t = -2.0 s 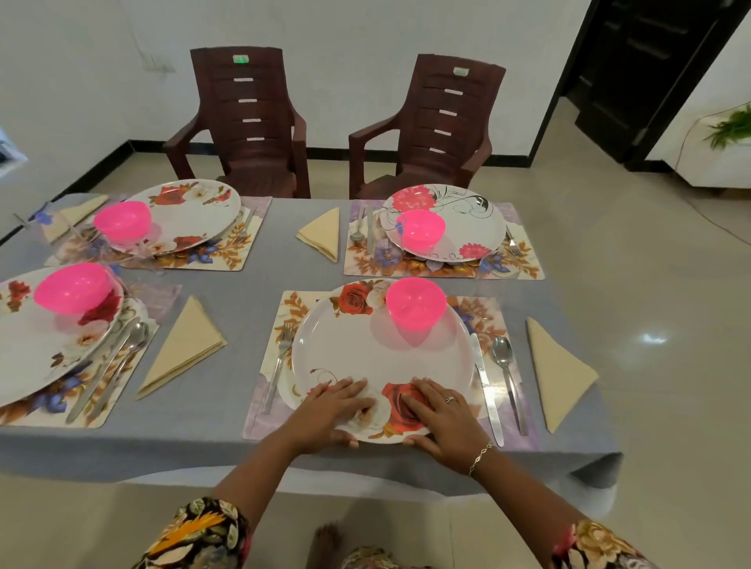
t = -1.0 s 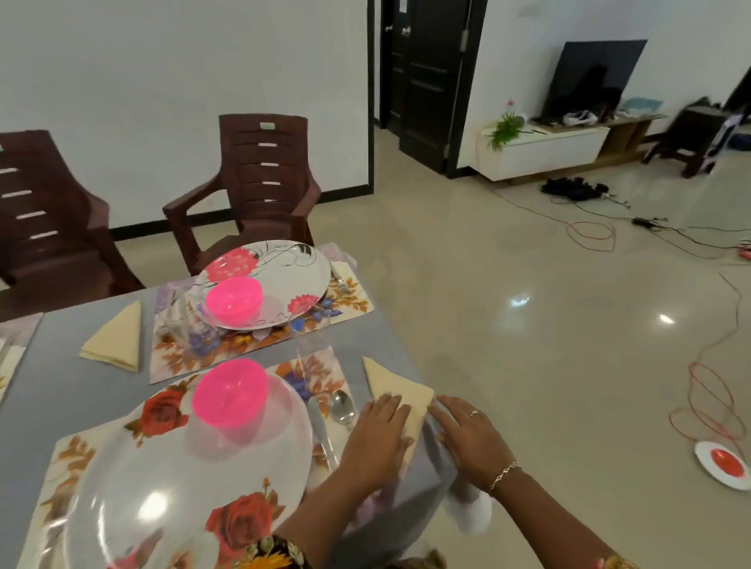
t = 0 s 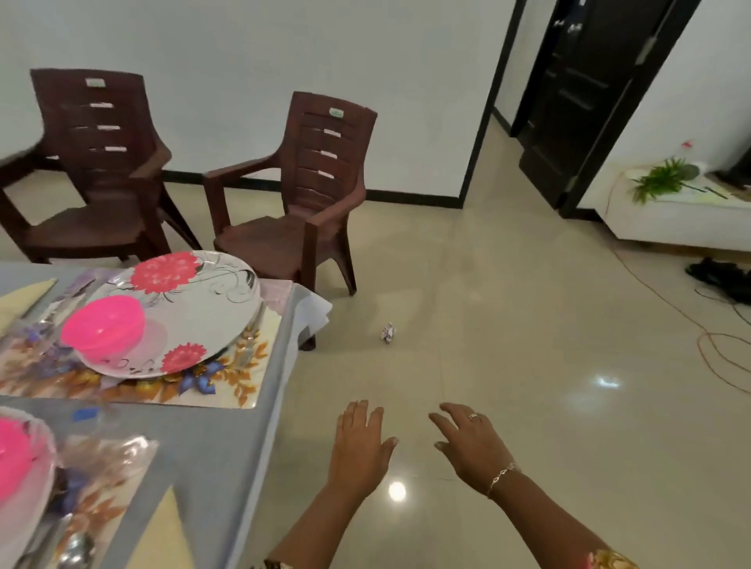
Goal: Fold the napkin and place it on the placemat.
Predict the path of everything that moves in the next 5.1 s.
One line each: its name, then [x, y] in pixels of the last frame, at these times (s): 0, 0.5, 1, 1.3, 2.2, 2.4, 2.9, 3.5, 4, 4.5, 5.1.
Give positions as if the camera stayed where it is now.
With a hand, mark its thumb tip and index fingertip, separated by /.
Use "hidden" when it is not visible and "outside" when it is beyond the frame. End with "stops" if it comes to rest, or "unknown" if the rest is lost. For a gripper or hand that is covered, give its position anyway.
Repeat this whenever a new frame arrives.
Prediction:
white plate with pink flowers and black swirls: [167, 312] [167, 312] [167, 312] [167, 312] [167, 312] [167, 312] [167, 312] [176, 293] [171, 311] [167, 304] [167, 302]
left hand: [395, 450]/[380, 424] [419, 308]/[402, 304] [346, 225]/[330, 217] [298, 212]/[283, 215] [180, 265]/[174, 295] [185, 281]/[177, 304] [188, 278]/[193, 302] [214, 261]/[193, 291] [210, 274]/[187, 305] [197, 262]/[214, 292] [204, 262]/[248, 305]
right hand: [440, 472]/[434, 422] [445, 336]/[436, 303] [371, 247]/[357, 225] [318, 224]/[301, 212] [185, 271]/[167, 278] [166, 282]/[156, 297] [162, 294]/[156, 303] [185, 250]/[178, 284] [180, 267]/[174, 304] [169, 272]/[144, 308] [147, 278]/[126, 305]

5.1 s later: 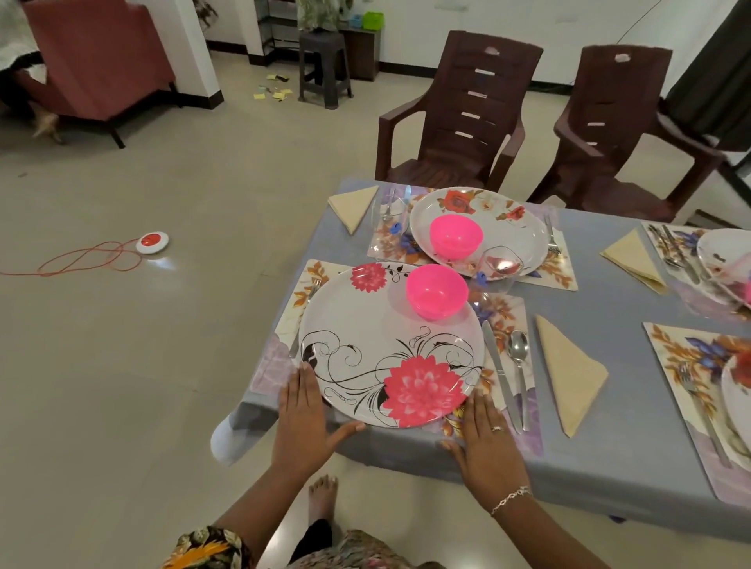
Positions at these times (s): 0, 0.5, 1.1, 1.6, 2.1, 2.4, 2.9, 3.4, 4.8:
metal fork: [307, 303] [307, 303] [307, 303] [307, 303] [307, 303] [307, 303] [303, 309] [291, 315] [294, 322]
left hand: [364, 415]/[310, 367] [361, 421]/[308, 367] [361, 420]/[310, 368] [357, 403]/[314, 383] [298, 340]/[298, 312] [299, 325]/[298, 294] [292, 342]/[280, 353] [294, 363]/[280, 362] [451, 421]/[462, 381]
right hand: [447, 421]/[473, 419] [457, 429]/[471, 441] [433, 407]/[454, 400] [434, 406]/[453, 398] [424, 402]/[424, 367] [394, 393]/[395, 355] [333, 305]/[324, 288] [321, 285]/[313, 287] [471, 445]/[477, 394]

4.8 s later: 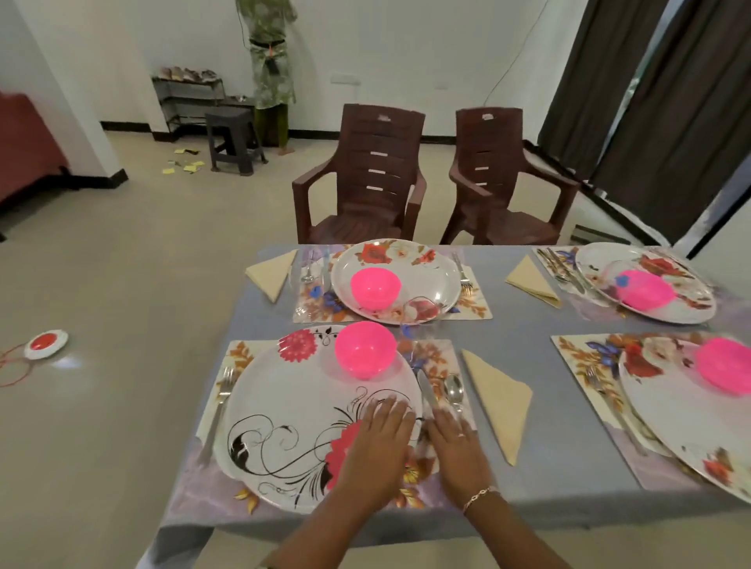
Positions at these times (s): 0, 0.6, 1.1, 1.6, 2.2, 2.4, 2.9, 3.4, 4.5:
white plate with red roses: [692, 405] [692, 405] [692, 405] [692, 405] [692, 405] [692, 405] [721, 426] [717, 419] [708, 420]
left hand: [403, 482]/[406, 435] [449, 487]/[434, 461] [478, 474]/[446, 455] [613, 447]/[569, 443] outside/[719, 467] outside/[730, 455] outside/[734, 482] outside/[717, 468] outside/[706, 429]
right hand: [429, 501]/[425, 443] [460, 483]/[451, 436] [485, 466]/[486, 431] [619, 503]/[619, 454] outside outside outside outside outside

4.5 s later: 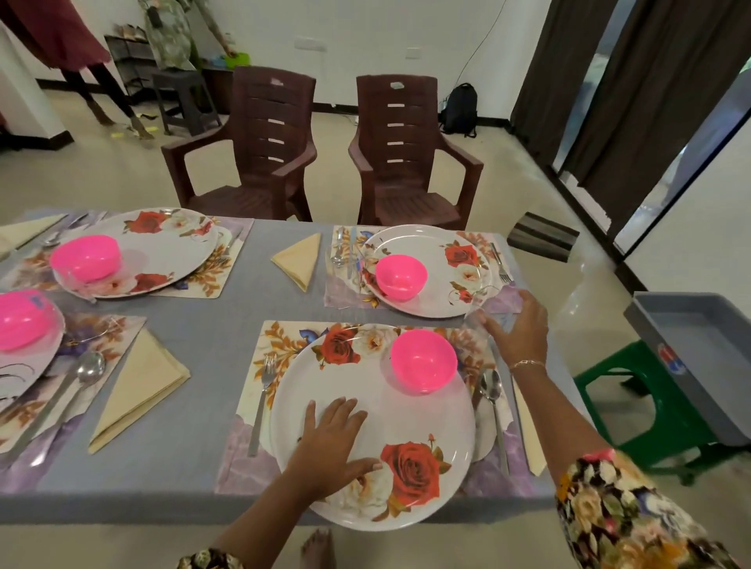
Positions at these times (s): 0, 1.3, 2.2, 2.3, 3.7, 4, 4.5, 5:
white plate with red roses: [373, 422] [370, 406] stops
left hand: [379, 444]/[359, 433] [349, 482]/[321, 464] [368, 472]/[342, 472] [371, 470]/[346, 470] [547, 492]/[512, 467] [583, 442]/[551, 443] [537, 438]/[533, 410] [566, 461]/[549, 419]
right hand: [479, 318]/[515, 293] [445, 461]/[441, 441] [463, 448]/[465, 418] [467, 447]/[468, 418] [584, 539]/[588, 502] [625, 474]/[613, 459] [556, 431]/[533, 404] [603, 409]/[576, 386]

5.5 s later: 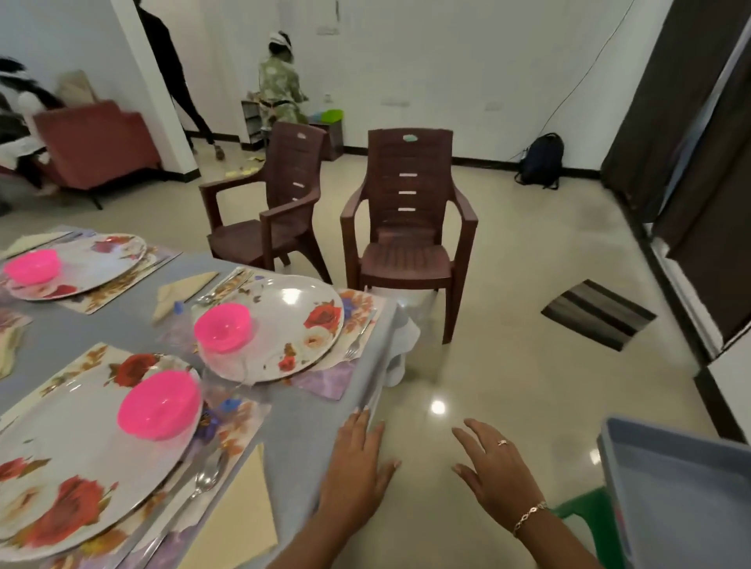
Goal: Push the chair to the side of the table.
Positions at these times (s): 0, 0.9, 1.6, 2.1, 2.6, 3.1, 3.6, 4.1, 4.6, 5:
maroon plastic armchair with green sticker: [407, 229] [407, 229] [407, 229] [407, 229] [407, 229] [407, 229] [400, 221] [405, 224] [398, 230] [387, 234]
left hand: [393, 441]/[382, 436] [484, 234]/[472, 239] [498, 169]/[488, 174] [467, 122]/[458, 126] [435, 126]/[424, 124] [432, 136]/[422, 127] [426, 131]/[424, 135] [432, 136]/[430, 140] [439, 146]/[436, 151] [432, 155]/[429, 160]
right hand: [456, 450]/[454, 437] [506, 250]/[509, 248] [527, 186]/[525, 173] [489, 147]/[485, 143] [449, 127]/[442, 130] [414, 139]/[410, 131] [402, 134]/[400, 136] [395, 139]/[396, 144] [397, 153]/[399, 147] [389, 157]/[392, 151]

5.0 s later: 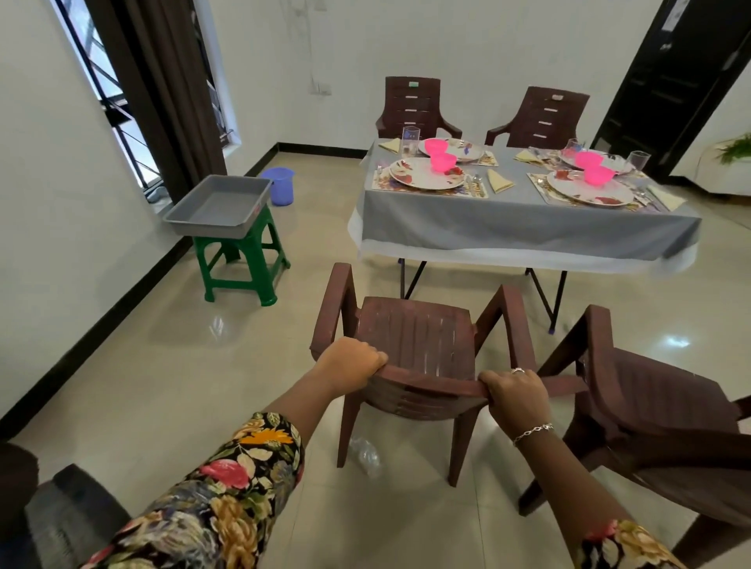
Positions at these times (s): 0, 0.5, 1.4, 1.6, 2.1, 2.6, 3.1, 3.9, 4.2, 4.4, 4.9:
maroon plastic armchair with green sticker: [420, 361] [427, 328] [443, 294] [446, 290] [450, 282] [455, 284] [453, 298] stops
maroon plastic armchair: [663, 428] [663, 428] [663, 428] [663, 428] [663, 428] [663, 428] [663, 428] [663, 428] [750, 461] [735, 456] [725, 450]
left hand: [369, 358]/[375, 358] [382, 304]/[387, 306] [419, 266]/[423, 268] [424, 262]/[426, 263] [417, 275]/[425, 266] [419, 283]/[434, 257] [499, 449]/[507, 403] outside outside outside outside
right hand: [495, 409]/[491, 402] [490, 346]/[488, 338] [510, 284]/[507, 284] [513, 267]/[510, 278] [514, 260]/[512, 269] [519, 291]/[514, 261] [584, 450]/[572, 412] outside outside outside outside

